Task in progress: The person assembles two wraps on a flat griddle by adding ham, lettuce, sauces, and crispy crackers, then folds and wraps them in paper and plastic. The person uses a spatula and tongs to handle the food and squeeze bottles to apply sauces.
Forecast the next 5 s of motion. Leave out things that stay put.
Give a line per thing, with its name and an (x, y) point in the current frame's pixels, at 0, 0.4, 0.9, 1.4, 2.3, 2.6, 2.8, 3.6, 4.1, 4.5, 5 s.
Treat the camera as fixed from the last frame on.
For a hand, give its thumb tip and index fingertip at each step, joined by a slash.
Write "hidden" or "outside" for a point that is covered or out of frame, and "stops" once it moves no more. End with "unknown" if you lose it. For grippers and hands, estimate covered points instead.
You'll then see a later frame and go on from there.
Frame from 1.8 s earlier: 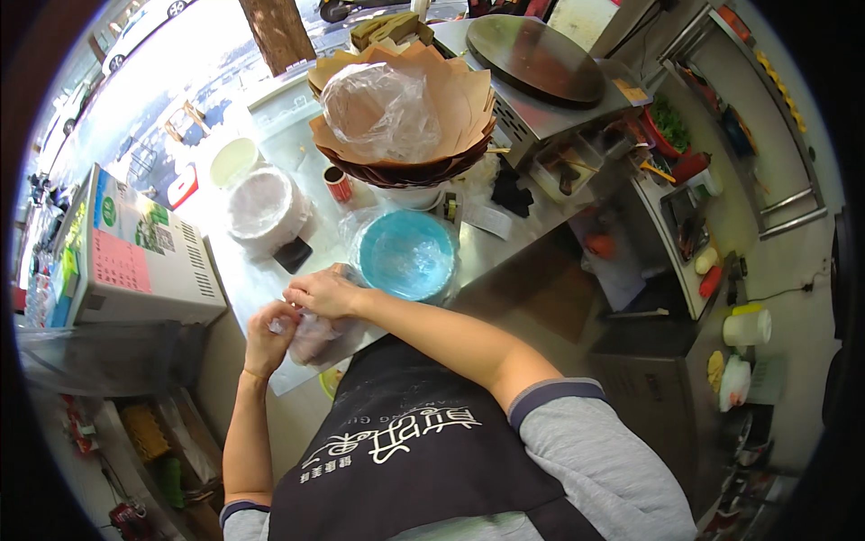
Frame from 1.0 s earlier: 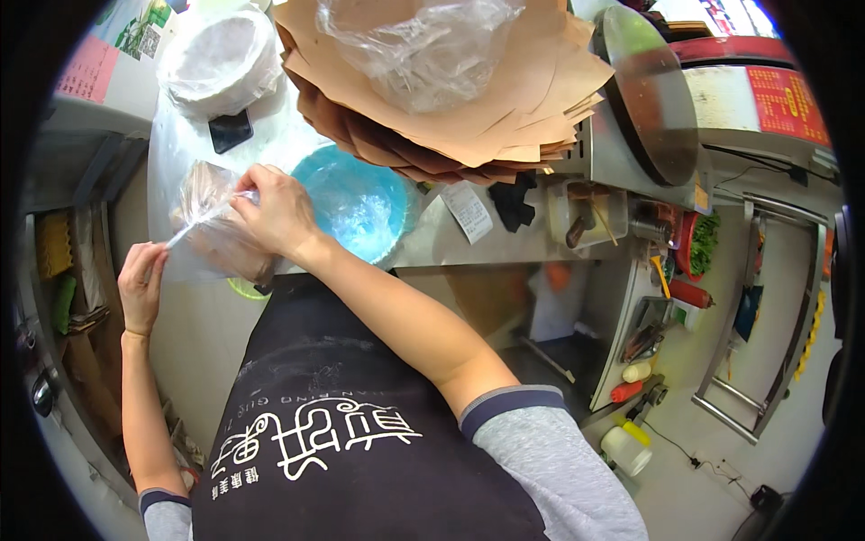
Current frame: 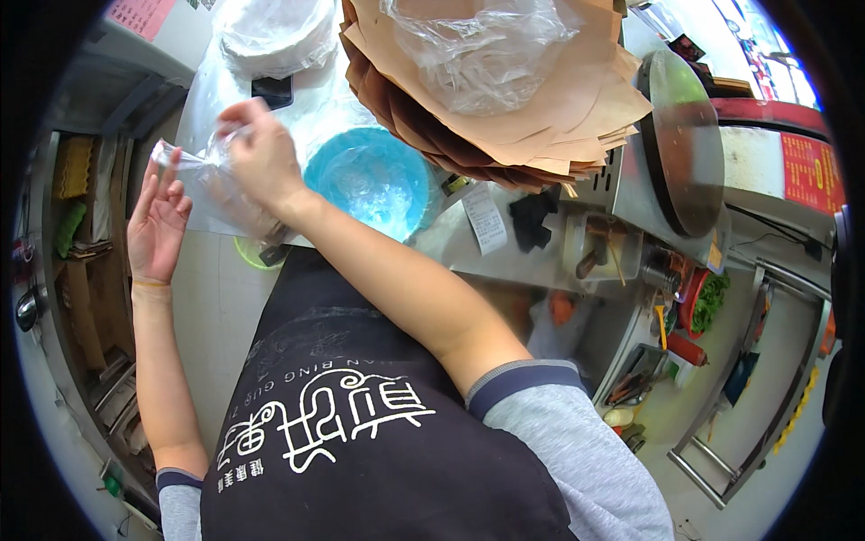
clear plastic bag of wraps: (232, 192) (237, 210) (229, 212) (239, 192) (226, 141) (231, 159) (236, 152) (211, 159) stops
white paper receipt: (484, 219) (484, 219) (484, 219) (484, 219) (484, 219) (484, 219) (485, 216) (189, 208) (188, 258) (226, 204) (248, 204)
roll of red stickers: (375, 54) (375, 54) (375, 54) (375, 54) (375, 54) (375, 54) (375, 54) (375, 54) (324, 61) (241, 245) (254, 258)
left hand: (153, 172)/(166, 145) (192, 169)/(202, 173) (192, 155)/(204, 176) (155, 153)/(161, 152) (184, 160)/(194, 147) (200, 129)/(211, 131) (207, 119)/(217, 121) (181, 183)/(205, 146) (185, 225)/(204, 200) (231, 204)/(273, 182) (257, 218)/(296, 192)
right hand: (233, 149)/(220, 139) (212, 151)/(218, 129) (207, 136)/(227, 113) (208, 142)/(230, 108) (157, 177)/(163, 159) (447, 202)/(447, 198) (494, 218)/(515, 208) (264, 194)/(276, 190) (333, 70)/(345, 68) (256, 224)/(263, 200) (286, 247)/(289, 229)

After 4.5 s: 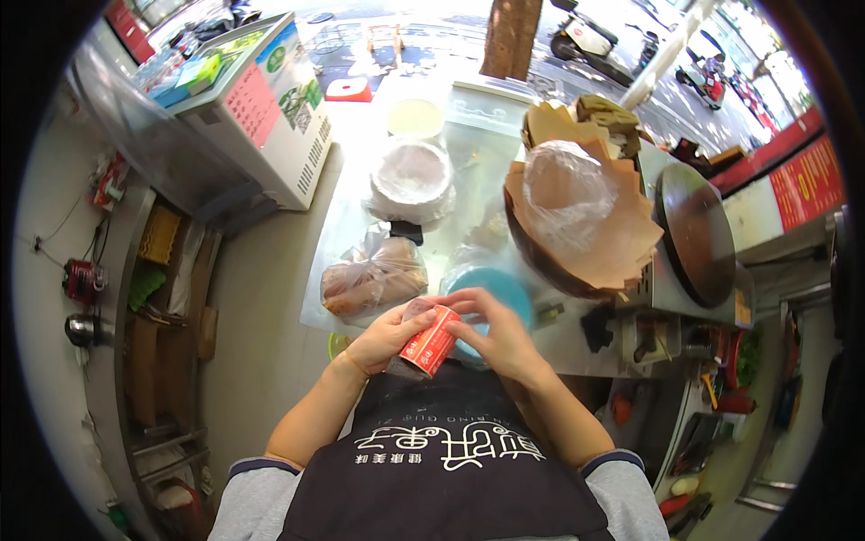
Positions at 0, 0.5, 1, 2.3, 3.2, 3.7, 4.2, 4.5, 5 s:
white paper receipt: (416, 311) (444, 314) (450, 326) (443, 214) (406, 352) (340, 319) (299, 297) (300, 286) (308, 290)
roll of red stickers: (430, 339) (436, 349) (437, 355) (463, 225) stops
red sticker strip: hidden hidden hidden (526, 325) (435, 291) (316, 254) (377, 266) (379, 255) (381, 254)
left hand: (431, 311)/(449, 301) (452, 321)/(464, 309) (462, 343)/(470, 314) (439, 232)/(439, 212) (434, 326)/(440, 307) (329, 274)/(346, 270) (356, 271)/(353, 265) (364, 258)/(361, 248) (366, 258)/(364, 253)
right hand: (451, 325)/(451, 311) (476, 340)/(476, 329) (476, 354)/(481, 345) (521, 330)/(541, 307) (430, 307)/(435, 259) (392, 304)/(397, 275) (365, 248)/(376, 243) (362, 244)/(377, 243) (389, 253)/(392, 245)

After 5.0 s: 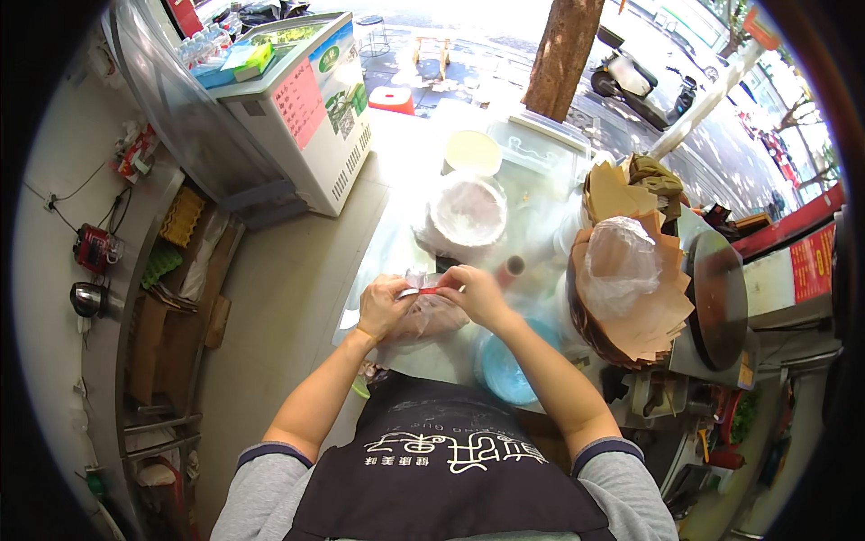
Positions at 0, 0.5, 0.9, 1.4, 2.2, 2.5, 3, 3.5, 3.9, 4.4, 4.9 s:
clear plastic bag of wraps: (427, 316) (410, 325) (408, 324) (399, 334) (467, 146) (515, 104) (528, 136) (528, 136) (528, 136) hidden hidden
white paper receipt: (351, 318) (345, 310) (338, 309) (376, 212) (454, 60) (517, 54) (537, 103) (537, 103) (537, 103) hidden hidden
red sticker strip: (428, 291) hidden hidden hidden (495, 84) (538, 74) (546, 113) (546, 113) (546, 113) hidden hidden
black smartphone: (446, 264) (446, 264) (446, 264) (446, 264) (446, 264) (446, 264) (446, 264) (447, 271) (430, 314) (495, 472) (626, 504)
left hand: (415, 294)/(412, 288) (405, 296)/(405, 291) (402, 292)/(400, 285) (404, 306)/(401, 298) (340, 251)/(329, 235) (398, 290)/(384, 266) (394, 290)/(382, 267) (402, 306)/(402, 292) (407, 320)/(418, 321) (483, 466)/(503, 468) (630, 491)/(630, 503)
right hand: (439, 292)/(442, 284) (415, 284)/(412, 279) (410, 288)/(407, 272) (407, 315)/(407, 300) (497, 87)/(499, 98) (539, 75)/(546, 81) (537, 126)/(562, 126) (435, 281)/(473, 260) (418, 351)/(459, 305) (473, 502)/(529, 468) (621, 529)/(635, 516)

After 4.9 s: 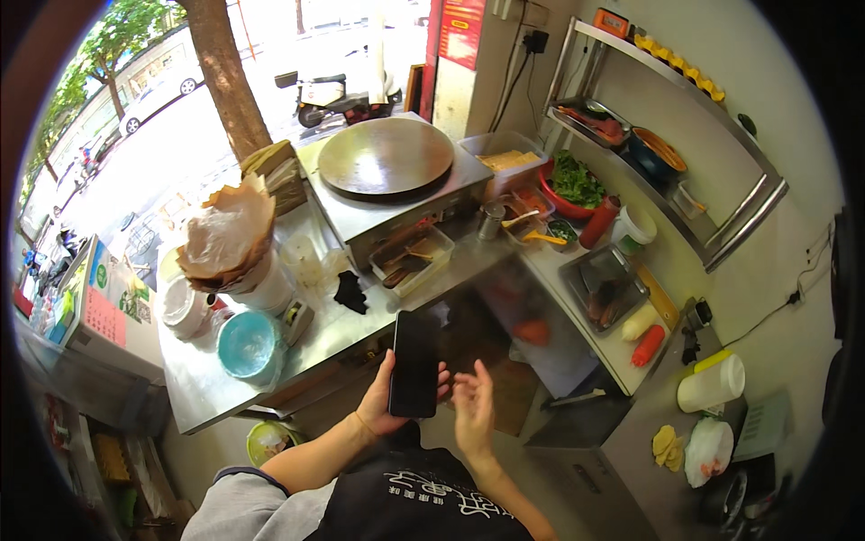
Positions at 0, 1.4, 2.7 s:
black smartphone: (415, 364) (495, 193) (456, 200)
left hand: (389, 349)/(435, 359) (475, 190)/(491, 188) (438, 194)/(452, 194)
right hand: (455, 388)/(474, 362) (509, 180)/(483, 186) (514, 284)/(510, 276)

